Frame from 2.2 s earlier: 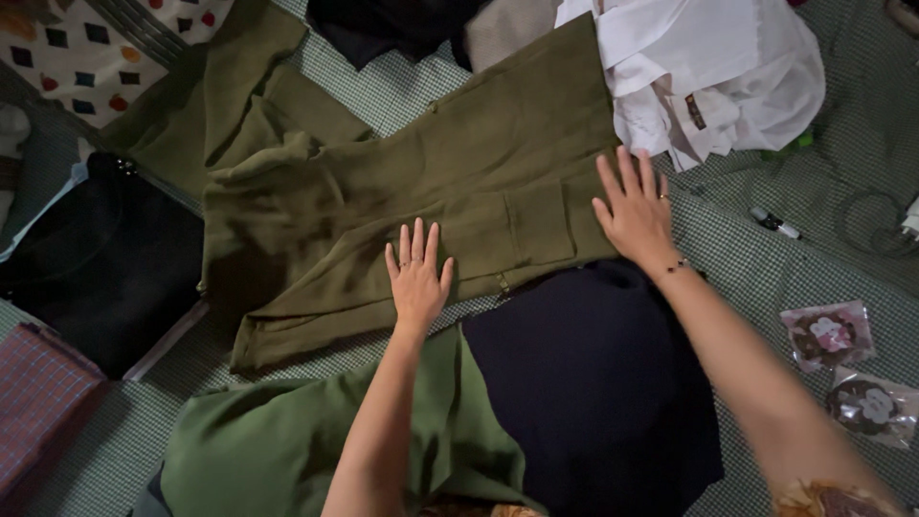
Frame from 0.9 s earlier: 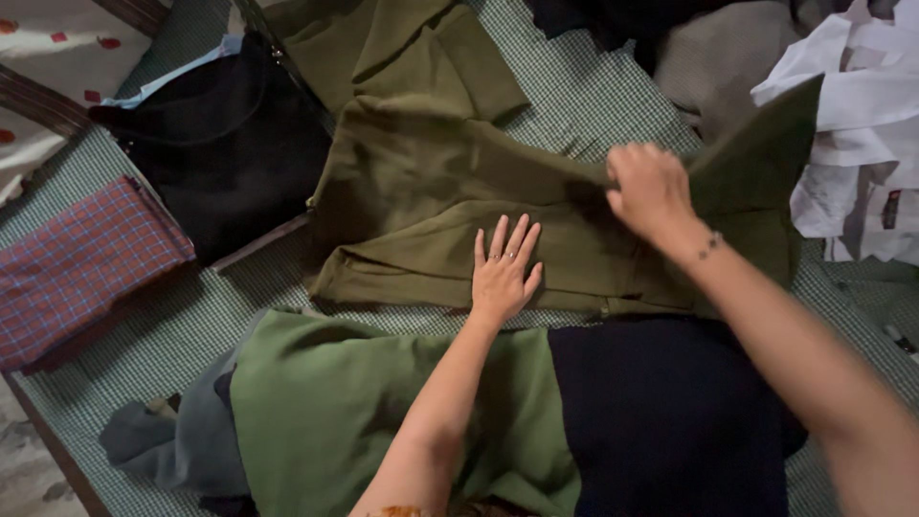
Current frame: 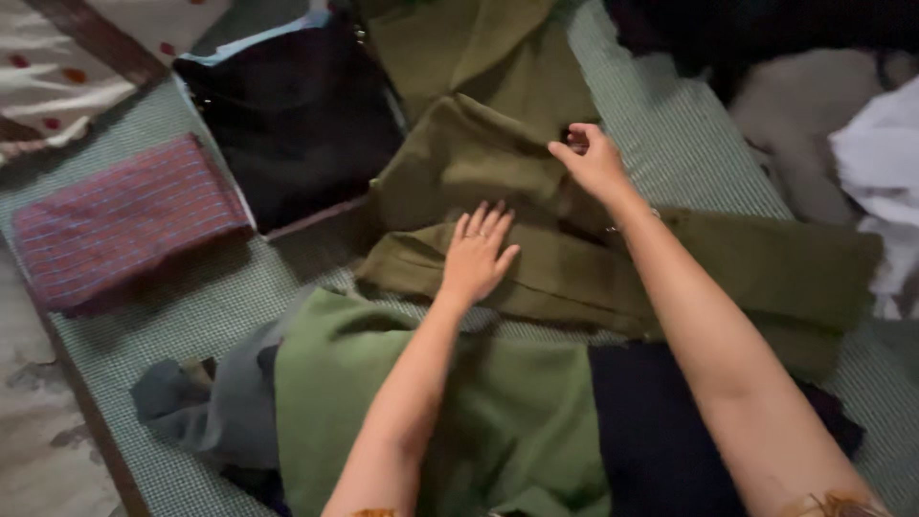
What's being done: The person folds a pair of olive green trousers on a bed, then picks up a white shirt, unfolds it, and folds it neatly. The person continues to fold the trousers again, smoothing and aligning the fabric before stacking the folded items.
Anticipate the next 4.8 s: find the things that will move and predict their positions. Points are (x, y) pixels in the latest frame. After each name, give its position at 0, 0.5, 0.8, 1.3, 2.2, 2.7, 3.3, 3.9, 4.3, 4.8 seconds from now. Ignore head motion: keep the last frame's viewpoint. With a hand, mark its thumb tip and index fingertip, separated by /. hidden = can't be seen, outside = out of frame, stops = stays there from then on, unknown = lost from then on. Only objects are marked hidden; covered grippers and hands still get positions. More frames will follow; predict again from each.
olive green long-sleeved garment: (589, 258) (587, 265) (609, 262) (608, 267) (612, 264) (633, 279) (639, 286) (643, 288) (651, 283) (665, 275)
left hand: (516, 248)/(509, 211) (481, 221)/(487, 220) (374, 183)/(398, 192) (404, 194)/(409, 194) (414, 214)/(381, 225) (422, 219)/(412, 230) (412, 211)/(417, 185) (403, 199)/(398, 185) (471, 231)/(476, 224) (522, 261)/(520, 248)
right hand: (556, 148)/(576, 130) (524, 227)/(533, 212) (517, 295)/(527, 289) (474, 260)/(485, 246) (806, 287)/(860, 318) (836, 308)/(873, 301) (830, 293)/(872, 277) (745, 266)/(785, 243) (644, 278)/(651, 264) (613, 293)/(621, 276)

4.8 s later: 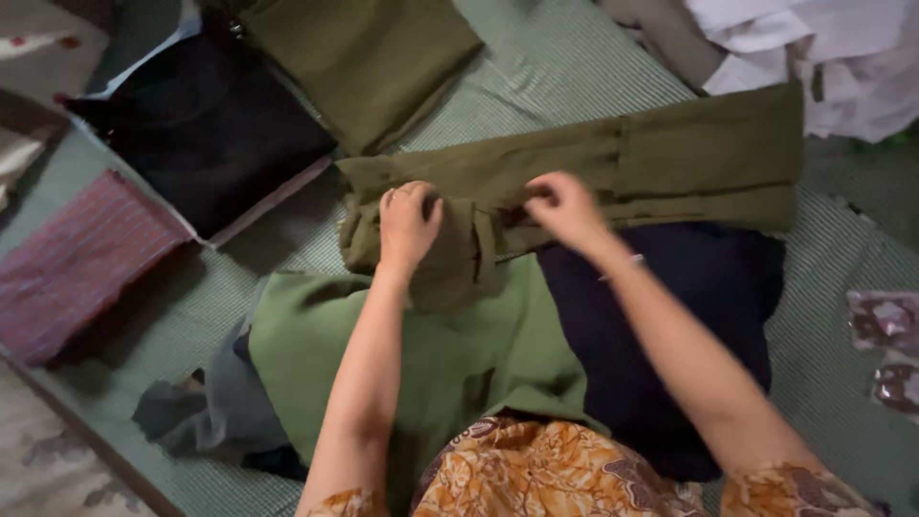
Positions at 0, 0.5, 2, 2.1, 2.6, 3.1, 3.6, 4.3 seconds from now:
olive green long-sleeved garment: (574, 172) (569, 180) (556, 188) (561, 186) stops
left hand: (439, 203)/(432, 191) (504, 211)/(499, 195) (365, 192)/(373, 186) (372, 196)/(375, 188) (370, 203)/(378, 194) (385, 203)/(385, 195) (397, 204)/(392, 202) (431, 195)/(417, 164)
right hand: (534, 205)/(538, 188) (769, 172)/(779, 175) (606, 140)/(618, 124) (618, 143)/(629, 133) (712, 191)/(759, 150) (696, 150)/(704, 142) (698, 141)/(722, 143) (787, 155)/(836, 152)

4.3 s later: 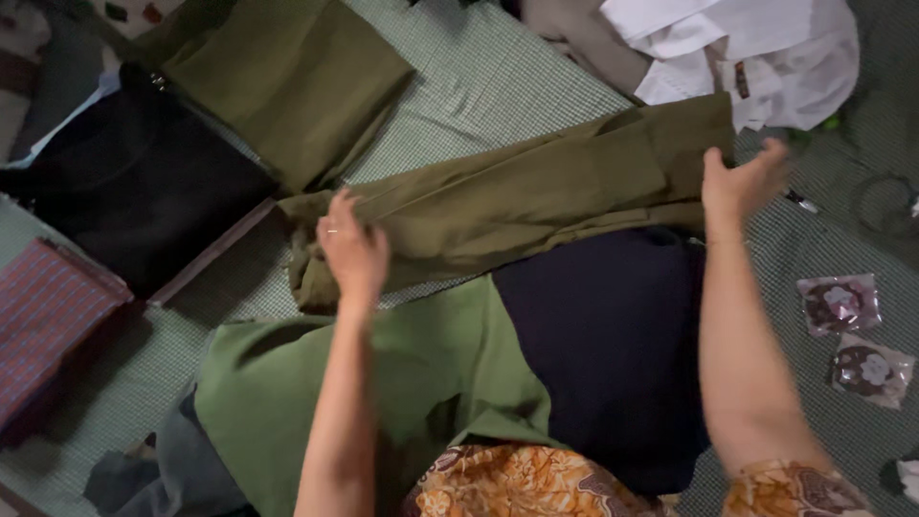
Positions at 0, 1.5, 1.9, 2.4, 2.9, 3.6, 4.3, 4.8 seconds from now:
olive green long-sleeved garment: (517, 201) (472, 213) (515, 191) (514, 192) (514, 192) (513, 196) (531, 176) (535, 179)
left hand: (378, 228)/(360, 199) (552, 172)/(549, 167) (628, 163)/(646, 161) (466, 206)/(451, 169) (433, 233)/(412, 192) (311, 206)/(291, 213) (429, 204)/(405, 166) (401, 208)/(377, 173)
right hand: (713, 154)/(755, 147) (567, 228)/(568, 183) (736, 145)/(701, 148) (698, 152)/(712, 137) (623, 200)/(624, 163) (698, 121)/(713, 113) (719, 135)/(737, 134) (703, 145)/(732, 125)

